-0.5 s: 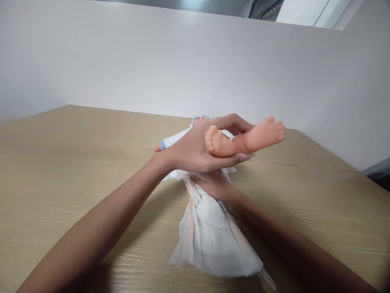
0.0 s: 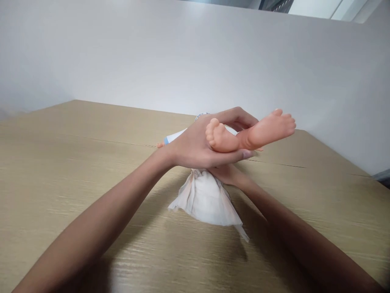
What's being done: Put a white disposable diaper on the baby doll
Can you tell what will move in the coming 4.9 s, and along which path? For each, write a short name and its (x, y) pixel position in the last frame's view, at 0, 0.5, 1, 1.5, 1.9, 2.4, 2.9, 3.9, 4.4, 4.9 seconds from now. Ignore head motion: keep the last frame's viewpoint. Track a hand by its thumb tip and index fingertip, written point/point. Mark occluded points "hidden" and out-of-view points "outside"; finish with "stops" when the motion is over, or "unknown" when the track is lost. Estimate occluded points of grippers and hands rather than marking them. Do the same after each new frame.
baby doll in white outfit: (213, 140) (216, 146) (213, 149) (211, 154) (210, 153) (207, 175) stops
white disposable diaper: (212, 212) (209, 198) (209, 198) (209, 198) (209, 198) (210, 186) (208, 159) (209, 182) (212, 184) (212, 187)
left hand: (253, 155)/(259, 134) (249, 169)/(256, 147) (246, 199)/(261, 174) (172, 207)/(193, 202) (166, 201)/(194, 204) (193, 194)/(192, 193) (203, 133)/(196, 140) (234, 164)/(227, 157) (234, 184)/(230, 162) (229, 179)/(230, 145)

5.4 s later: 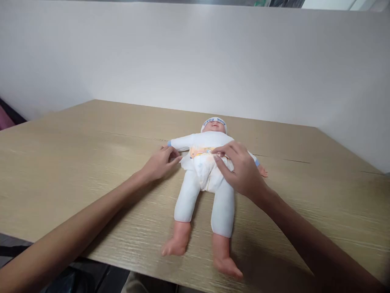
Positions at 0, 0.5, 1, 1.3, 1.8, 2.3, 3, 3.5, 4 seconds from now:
left hand: (181, 158)/(178, 157) (182, 160)/(173, 163) (197, 148)/(190, 156) (188, 145)/(179, 153) (178, 154)/(171, 160) (180, 150)/(172, 158) (199, 149)/(193, 155) (206, 150)/(198, 155) (206, 144)/(194, 153)
right hand: (216, 157)/(211, 154) (190, 159)/(193, 155) (190, 160)/(192, 143) (194, 149)/(197, 142) (195, 145)/(191, 142) (192, 159)/(188, 164) (192, 159)/(187, 126) (192, 161)/(187, 124) (218, 169)/(213, 145)

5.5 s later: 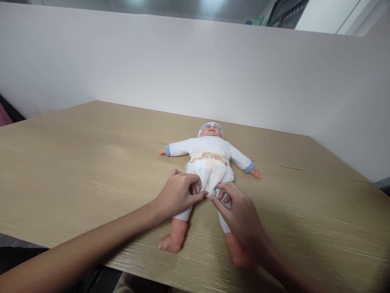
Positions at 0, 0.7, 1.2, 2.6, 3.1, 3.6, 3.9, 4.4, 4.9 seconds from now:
baby doll in white outfit: (210, 163) (210, 163) (210, 163) (210, 163) (211, 164) outside outside outside outside
left hand: (208, 193)/(196, 192) (205, 188)/(197, 188) (203, 189)/(194, 178) (193, 180)/(195, 177) (190, 152)/(185, 146) outside/(158, 292) outside outside unknown
right hand: (213, 194)/(214, 192) (213, 193)/(217, 189) (219, 191)/(226, 188) (226, 194)/(225, 189) (230, 155)/(230, 152) (276, 261)/(250, 214) outside outside outside

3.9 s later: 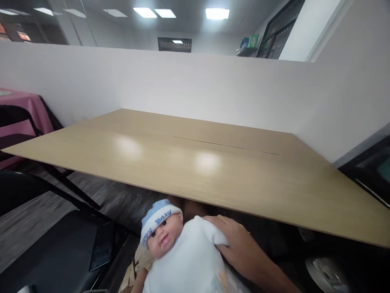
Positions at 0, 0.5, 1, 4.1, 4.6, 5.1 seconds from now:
baby doll in white outfit: (192, 265) (188, 269) (188, 273) (172, 267) (175, 270) (192, 260)
white disposable diaper: (229, 283) (215, 291) (219, 286) (203, 217) (203, 217) hidden
left hand: (178, 246)/(178, 232) (178, 292)/(179, 253) (205, 292)/(200, 282) outside unknown
right hand: (219, 235)/(202, 219) (210, 252)/(208, 255) (217, 237)/(214, 239) (233, 223)/(226, 220) (186, 242)/(191, 230) (233, 224)/(232, 213)

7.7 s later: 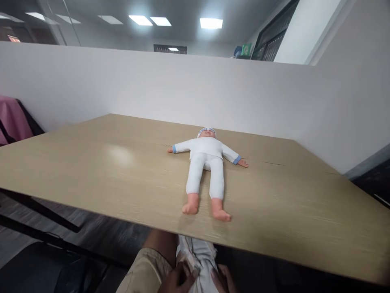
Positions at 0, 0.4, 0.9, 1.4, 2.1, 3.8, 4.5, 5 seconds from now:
baby doll in white outfit: (206, 159) (206, 159) (206, 159) (206, 159) (206, 159) (208, 140) (204, 154) (204, 154)
white disposable diaper: (198, 260) outside (204, 283) (202, 292) (192, 255) hidden (202, 181) (202, 181)
left hand: (201, 267)/(194, 268) outside outside/(191, 291) outside (176, 199)/(192, 188) (217, 147)/(222, 140) (182, 183)/(193, 175) (176, 183)/(194, 184)
right hand: (211, 265)/(212, 266) outside outside/(210, 267) (217, 292)/(231, 263) (192, 242)/(189, 216) unknown

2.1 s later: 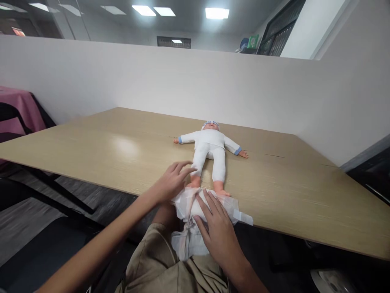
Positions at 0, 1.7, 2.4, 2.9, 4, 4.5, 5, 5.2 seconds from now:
baby doll in white outfit: (210, 146) (213, 130) (209, 143) stops
white disposable diaper: (198, 221) hidden (206, 167) (206, 167) (208, 150) (208, 154) stops
left hand: (184, 181)/(198, 172) (220, 135)/(226, 129) (189, 168)/(199, 160) (184, 168)/(199, 169) (204, 134)/(199, 139) (223, 144)/(220, 142) (224, 153)/(222, 145) (223, 153)/(223, 142)

